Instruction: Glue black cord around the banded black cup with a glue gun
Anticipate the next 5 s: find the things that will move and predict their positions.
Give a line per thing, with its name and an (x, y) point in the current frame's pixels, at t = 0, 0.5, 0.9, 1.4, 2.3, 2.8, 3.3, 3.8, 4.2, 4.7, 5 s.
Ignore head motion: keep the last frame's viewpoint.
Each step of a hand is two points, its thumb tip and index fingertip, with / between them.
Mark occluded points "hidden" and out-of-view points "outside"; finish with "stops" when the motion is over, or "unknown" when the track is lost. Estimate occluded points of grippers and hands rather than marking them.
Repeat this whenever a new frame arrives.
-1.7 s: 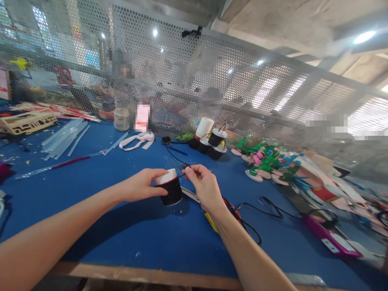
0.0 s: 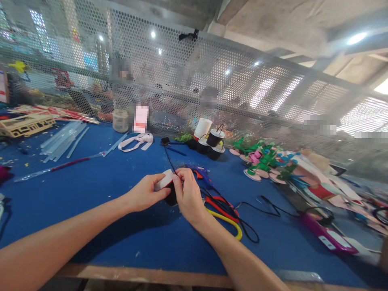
banded black cup with white end: (169, 188) (169, 189) (167, 190) (172, 182) (165, 178) (171, 186) (173, 186) (166, 176) stops
black cord: (170, 162) (170, 163) (170, 164) (165, 157) (162, 156) (169, 160) (166, 160) (163, 156) stops
blue glue gun: (200, 172) (200, 172) (200, 172) (199, 169) (196, 173) (202, 167) (203, 165) (192, 177) (190, 179) stops
left hand: (171, 190)/(170, 191) (171, 192)/(169, 192) (170, 187)/(171, 190) (168, 183)/(170, 185) (162, 176)/(166, 178) (167, 183)/(171, 184) (170, 184)/(174, 184) (164, 177)/(165, 179) (164, 178)/(164, 180) stops
right hand: (177, 176)/(175, 179) (176, 177)/(174, 179) (173, 179)/(171, 181) (204, 172)/(205, 175) (188, 183)/(189, 186) (193, 175)/(189, 172) (193, 170)/(190, 170) (184, 184)/(187, 192) (184, 187)/(188, 195) stops

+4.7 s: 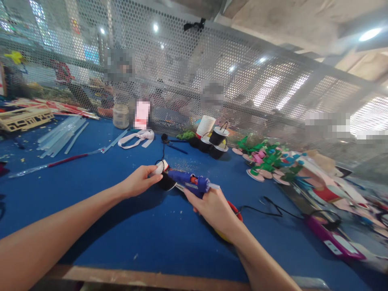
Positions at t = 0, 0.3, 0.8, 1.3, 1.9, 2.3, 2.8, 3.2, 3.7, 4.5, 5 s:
blue glue gun: (191, 181) (192, 181) (192, 181) (195, 178) (197, 174) (196, 175) (190, 182) (196, 173) (203, 163) (202, 169) (202, 169)
left hand: (164, 176)/(163, 180) (163, 176)/(162, 181) (164, 177)/(160, 182) (163, 177)/(160, 182) (160, 178)/(156, 183) (160, 179)/(156, 183) (159, 179)/(154, 182) (160, 178)/(155, 182) (159, 179)/(157, 183) (160, 182)/(158, 186) (161, 182)/(159, 185)
right hand: (186, 188)/(189, 197) (186, 188)/(189, 197) (186, 188)/(189, 196) (187, 186)/(191, 195) (188, 184)/(194, 195) (188, 185)/(193, 193) (184, 192)/(185, 197) (188, 183)/(192, 190) (194, 174)/(198, 178) (183, 156)/(183, 158) (169, 161)/(172, 168)

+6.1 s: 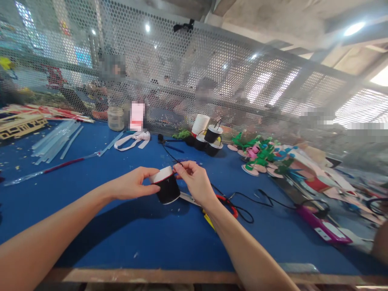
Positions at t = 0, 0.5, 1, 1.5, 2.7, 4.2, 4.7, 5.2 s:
banded black cup with white end: (166, 185) (168, 185) (168, 183) (165, 184) (167, 183) (170, 196) (167, 187) (164, 179)
black cord: (172, 156) (169, 157) (170, 157) (168, 159) (167, 155) (165, 162) (164, 160) (164, 156)
blue glue gun: (194, 168) (194, 168) (194, 168) (194, 168) (194, 168) (194, 164) (207, 151) (195, 178)
left hand: (160, 188)/(162, 188) (161, 189)/(163, 189) (166, 182)/(166, 171) (167, 184)/(166, 188) (166, 182)/(166, 183) (168, 193)/(170, 194) (164, 185)/(164, 188) (161, 177)/(162, 181)
right hand: (175, 165)/(176, 168) (176, 165)/(176, 175) (178, 168)/(177, 172) (170, 174)/(170, 176) (181, 173)/(175, 178) (199, 165)/(199, 165) (202, 162)/(202, 159) (188, 186)/(189, 190)

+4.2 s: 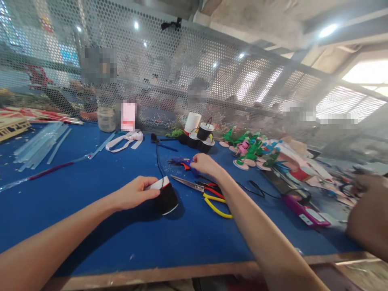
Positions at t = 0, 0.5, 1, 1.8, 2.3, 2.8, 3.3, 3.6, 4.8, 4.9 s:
banded black cup with white end: (165, 196) (162, 188) (158, 180) stops
blue glue gun: (187, 163) (199, 149) (188, 176) (186, 179) (187, 177) (184, 182) (187, 175) stops
left hand: (163, 193)/(165, 194) (158, 185)/(159, 188) (155, 178)/(156, 182) (155, 179)/(158, 180) (153, 182)/(157, 181) (152, 184)/(158, 178) stops
right hand: (192, 163)/(192, 164) (195, 160)/(195, 157) (182, 185)/(183, 189) (181, 188)/(186, 196) (181, 188)/(186, 196) (180, 190)/(182, 194) (182, 185)/(185, 194) stops

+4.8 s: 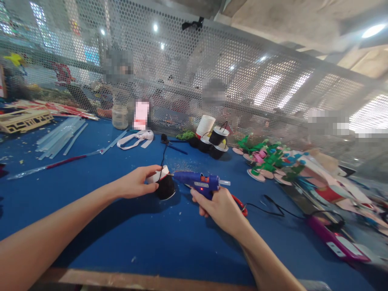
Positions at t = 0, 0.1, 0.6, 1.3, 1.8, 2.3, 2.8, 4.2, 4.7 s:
blue glue gun: (199, 181) (200, 179) (197, 185) (193, 189) (193, 189) (200, 179) (199, 184) (199, 158) hidden
right hand: (191, 189)/(195, 200) (192, 188)/(196, 200) (188, 193)/(191, 200) (186, 196)/(188, 203) (186, 197)/(190, 204) (192, 188)/(197, 201) (189, 192)/(193, 201) (198, 159)/(202, 169) (178, 157)/(181, 167)

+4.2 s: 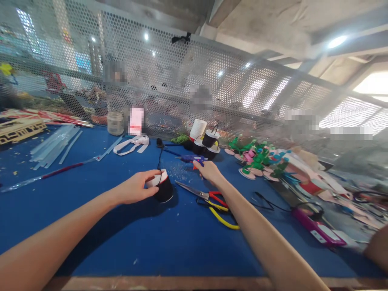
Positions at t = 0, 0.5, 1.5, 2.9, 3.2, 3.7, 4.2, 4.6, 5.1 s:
banded black cup with white end: (162, 187) (163, 186) (166, 189) (168, 188) (164, 189) (168, 191) (167, 192) (173, 200) (170, 192)
black cord: (159, 161) (160, 160) (175, 160) (172, 159) (168, 162) (168, 163) (165, 164) (171, 169) (160, 163)
blue glue gun: (195, 161) hidden hidden (191, 168) stops
left hand: (159, 188)/(165, 177) (159, 189)/(167, 175) (162, 189)/(164, 189) (163, 193)/(166, 186) (169, 193)/(169, 190) (169, 194)/(170, 195) (168, 193)/(167, 194) (169, 200)/(169, 204) (166, 193)/(168, 196)
right hand: (193, 162)/(198, 171) (174, 161)/(177, 170) (180, 165)/(182, 172) (178, 169)/(177, 177) (172, 176)/(170, 179) (171, 175)/(169, 177) (170, 176)/(167, 178) (167, 155)/(166, 160) (188, 157)/(188, 160)

